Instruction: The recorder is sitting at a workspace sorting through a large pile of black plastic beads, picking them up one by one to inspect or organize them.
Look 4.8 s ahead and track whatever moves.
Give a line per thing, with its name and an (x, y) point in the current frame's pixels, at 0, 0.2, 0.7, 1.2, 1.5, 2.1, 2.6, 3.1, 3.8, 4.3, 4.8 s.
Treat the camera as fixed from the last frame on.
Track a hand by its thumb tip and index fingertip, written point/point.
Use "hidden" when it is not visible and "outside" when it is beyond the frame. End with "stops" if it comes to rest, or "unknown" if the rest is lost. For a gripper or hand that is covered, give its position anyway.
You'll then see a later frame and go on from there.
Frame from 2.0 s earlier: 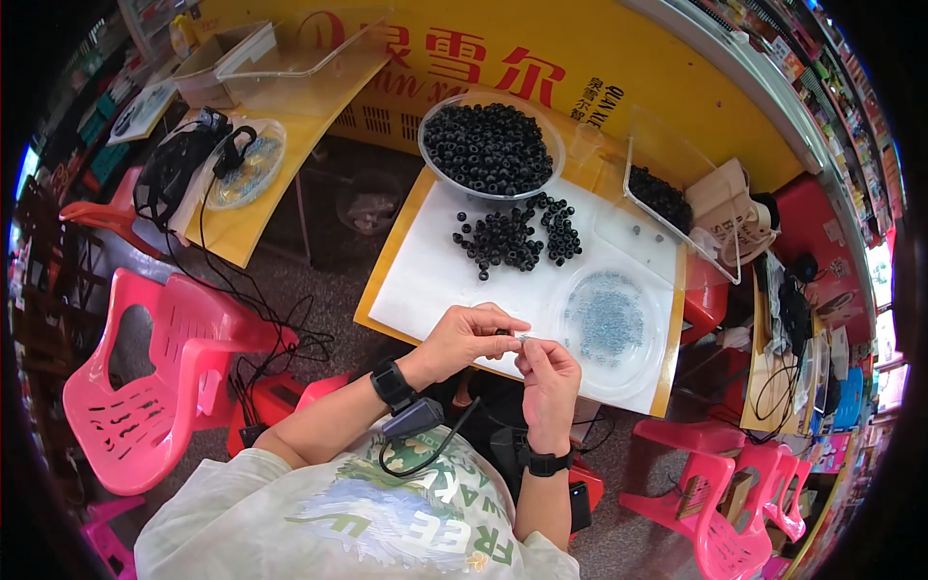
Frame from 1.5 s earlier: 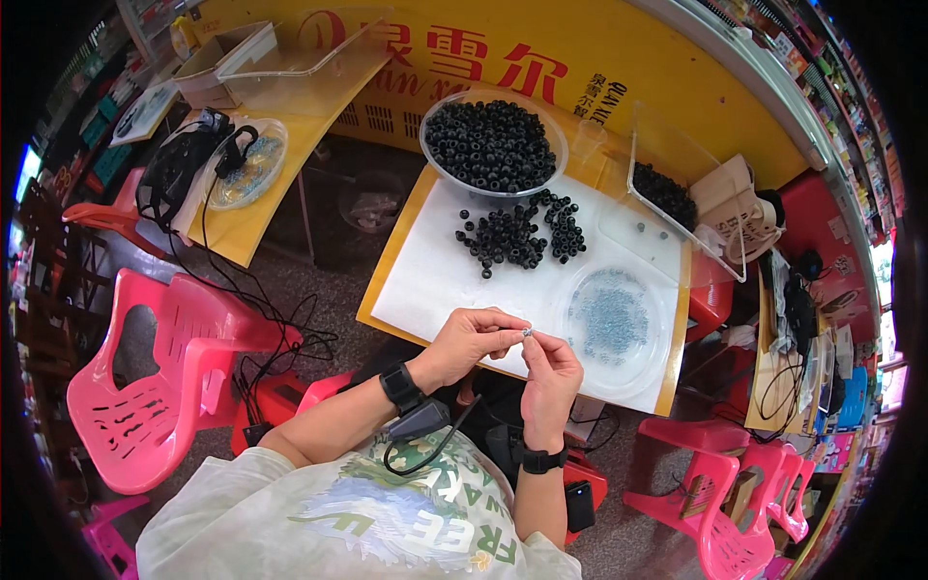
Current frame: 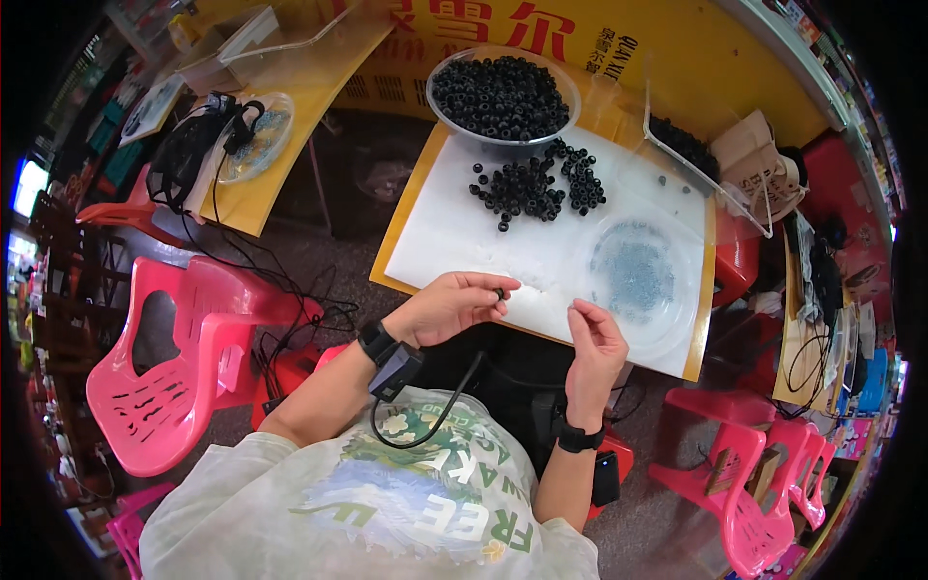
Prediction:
black plastic bead: (500, 293) (509, 302) (501, 299) (477, 261) (454, 258) (504, 268) (510, 273) (506, 285) hidden hidden hidden
small black plastic bead: hidden hidden hidden hidden (509, 218) (521, 275) (513, 279) hidden hidden hidden hidden
left hand: (497, 295)/(515, 286) (502, 305)/(517, 290) (494, 301)/(502, 290) (467, 266)/(471, 254) (447, 264)/(452, 250) (490, 269)/(502, 257) (499, 272)/(513, 262) (498, 282)/(518, 266) (478, 331)/(487, 339) (477, 382)/(474, 379) (496, 341)/(496, 332)
right hand: (574, 315)/(577, 302) (531, 319)/(534, 308) (508, 314)/(514, 298) (515, 222)/(517, 216) (502, 218)/(507, 213) (524, 284)/(527, 271) (518, 288)/(523, 275) (509, 298)/(516, 280) (676, 186)/(660, 170) (649, 273)/(648, 252) (566, 316)/(562, 303)

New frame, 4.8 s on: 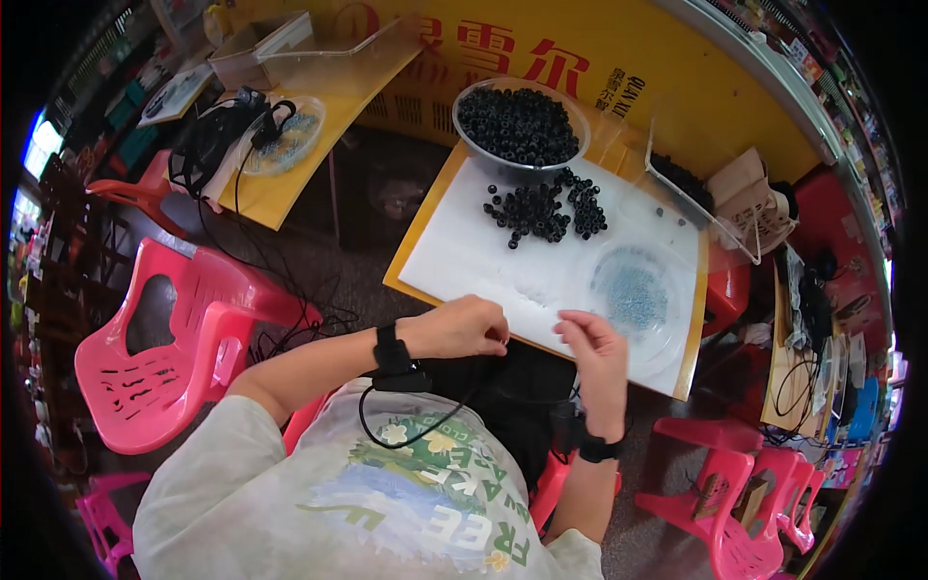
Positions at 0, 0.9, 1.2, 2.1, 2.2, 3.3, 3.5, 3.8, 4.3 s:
black plastic bead: (512, 244) (512, 244) (512, 246) (511, 266) (511, 268) (508, 270) (513, 273) (513, 278) (504, 274)
left hand: (499, 350)/(499, 342) (511, 256)/(498, 251) (514, 256)/(504, 250) (502, 260)/(520, 264) (505, 260)/(522, 264) (501, 267)/(509, 265) (504, 273)/(511, 269) (505, 281)/(514, 275) (494, 273)/(505, 269)
right hand: (567, 326)/(563, 315) (542, 292)/(536, 289) (552, 289)/(547, 282) (540, 273)/(539, 263) (541, 276)/(541, 266) (529, 280)/(531, 274) (525, 283)/(528, 275) (518, 289)/(523, 280) (562, 255)/(558, 248)

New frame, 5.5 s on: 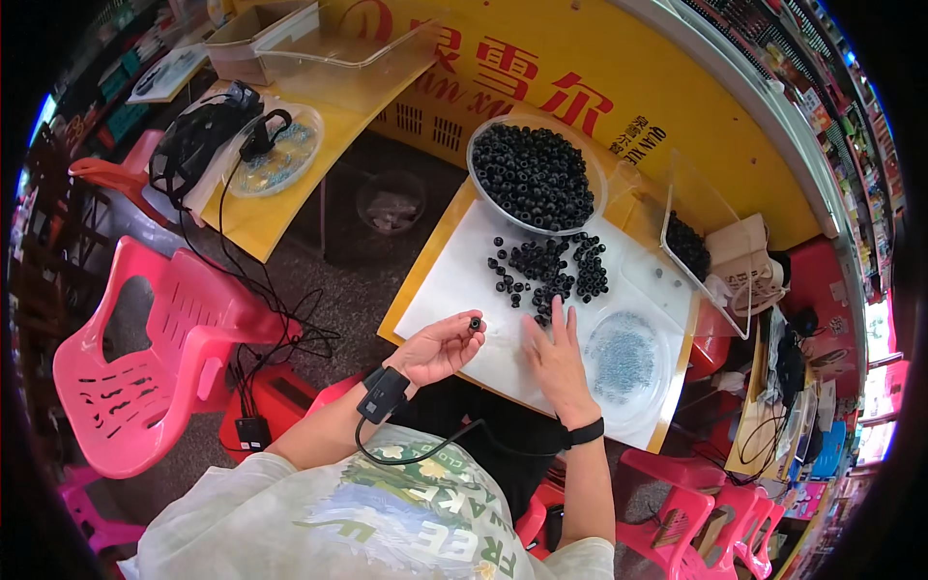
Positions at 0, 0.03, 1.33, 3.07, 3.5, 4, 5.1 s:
black plastic bead: (476, 323) (476, 323) (518, 342) hidden hidden hidden hidden
black plastic bead: hidden hidden (539, 323) (539, 323) (538, 321) (523, 350) (546, 367)
left hand: (465, 321)/(476, 314) (464, 321)/(476, 314) (505, 337)/(515, 332) (507, 340)/(512, 338) (538, 327)/(535, 312) (515, 343)/(520, 341) (536, 359)/(546, 356)
right hand: (528, 349)/(531, 318) (531, 346)/(535, 317) (533, 356)/(534, 344) (657, 300)/(656, 275) (643, 370)/(641, 354) (597, 367)/(600, 360) (595, 372)/(597, 365)

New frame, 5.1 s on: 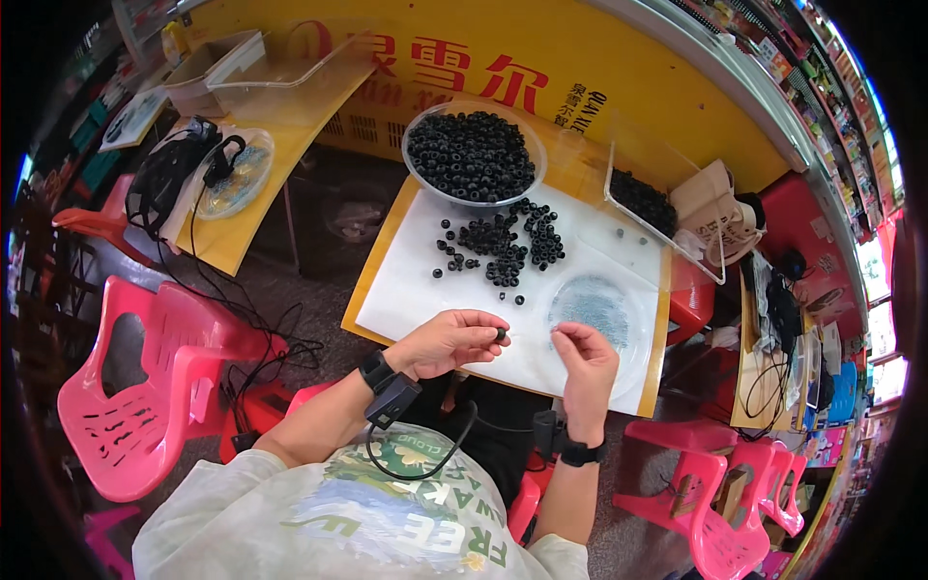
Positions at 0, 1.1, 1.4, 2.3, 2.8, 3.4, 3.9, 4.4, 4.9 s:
black plastic bead: (500, 335) (487, 332) (486, 333) (457, 314) (479, 322) (486, 325) (483, 328) (479, 352) (551, 285)
small black plastic bead: (502, 296) (502, 296) (502, 296) (496, 294) (495, 326) (491, 330) (487, 333) hidden hidden
left hand: (492, 330)/(504, 327) (479, 334)/(490, 322) (476, 335)/(490, 323) (452, 317)/(457, 309) (472, 322)/(479, 314) (479, 324)/(487, 316) (478, 325)/(487, 319) (475, 346)/(493, 329) (471, 318)/(490, 318)
right hand: (556, 335)/(557, 327) (503, 341)/(505, 334) (495, 341)/(498, 330) (500, 302)/(498, 294) (501, 333)/(501, 320) (492, 340)/(500, 332) (488, 345)/(495, 335) (477, 365)/(479, 341) (557, 295)/(557, 273)

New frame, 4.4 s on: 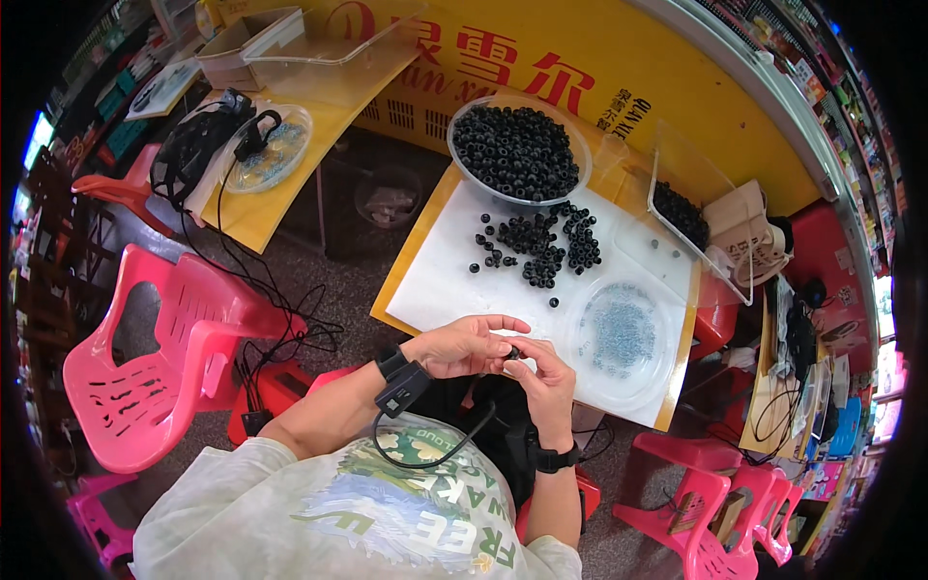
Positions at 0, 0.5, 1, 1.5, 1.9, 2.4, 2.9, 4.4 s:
black plastic bead: (513, 352) (589, 290) hidden hidden hidden hidden hidden hidden
black plastic bead: (552, 302) (552, 302) (549, 297) (495, 328) (495, 327) (495, 329) (497, 328) (488, 316)
left hand: (509, 346)/(526, 329) (505, 316)/(522, 318) (495, 314)/(506, 312) (492, 319)/(499, 321) (494, 319)/(501, 320) (494, 321)/(501, 322) (495, 322)/(502, 323) (476, 317)/(482, 307)
right hand: (507, 364)/(512, 341) (594, 301)/(595, 279) (553, 307)/(551, 299) (584, 353)/(588, 337) (656, 356)/(660, 348) (650, 360)/(654, 353) (648, 361)/(653, 353) (524, 270)/(523, 260)

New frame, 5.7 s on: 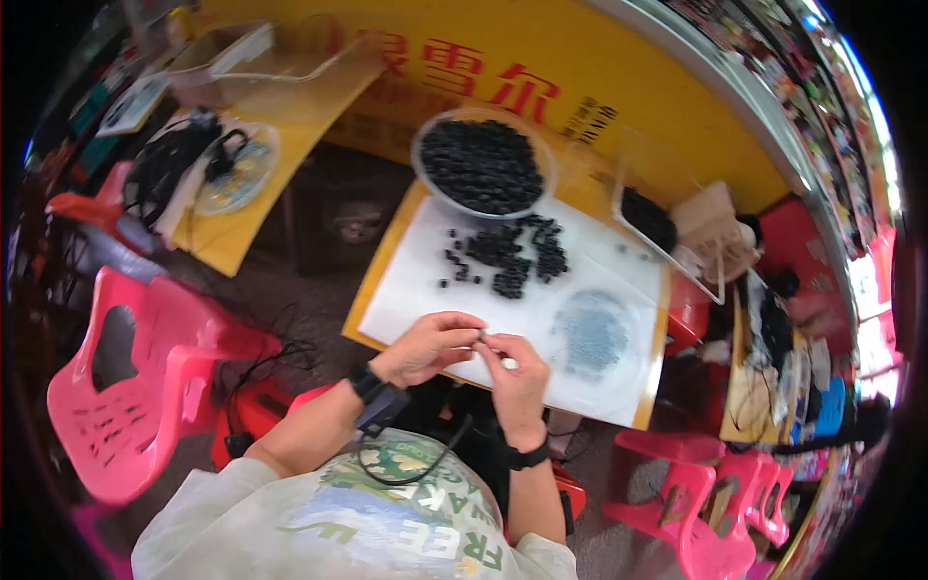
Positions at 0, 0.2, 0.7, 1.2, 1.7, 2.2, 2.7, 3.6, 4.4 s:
black plastic bead: (481, 336) (467, 342) (519, 331) (570, 319) hidden hidden hidden hidden hidden
black plastic bead: hidden hidden hidden hidden hidden (446, 304) (478, 334) (475, 337) (494, 343)
left hand: (471, 332)/(480, 326) (462, 338)/(469, 329) (460, 360)/(473, 347) (440, 328)/(465, 331) (435, 323)/(448, 327) (420, 307)/(428, 301) (462, 332)/(471, 327) (470, 334)/(480, 331) (483, 340)/(494, 335)
right hand: (481, 348)/(488, 341) (473, 355)/(482, 336) (466, 379)/(464, 358) (570, 328)/(563, 307) (520, 283)/(521, 264) (444, 311)/(449, 302) (477, 342)/(487, 332) (564, 358)/(565, 350) (544, 345)/(547, 340)

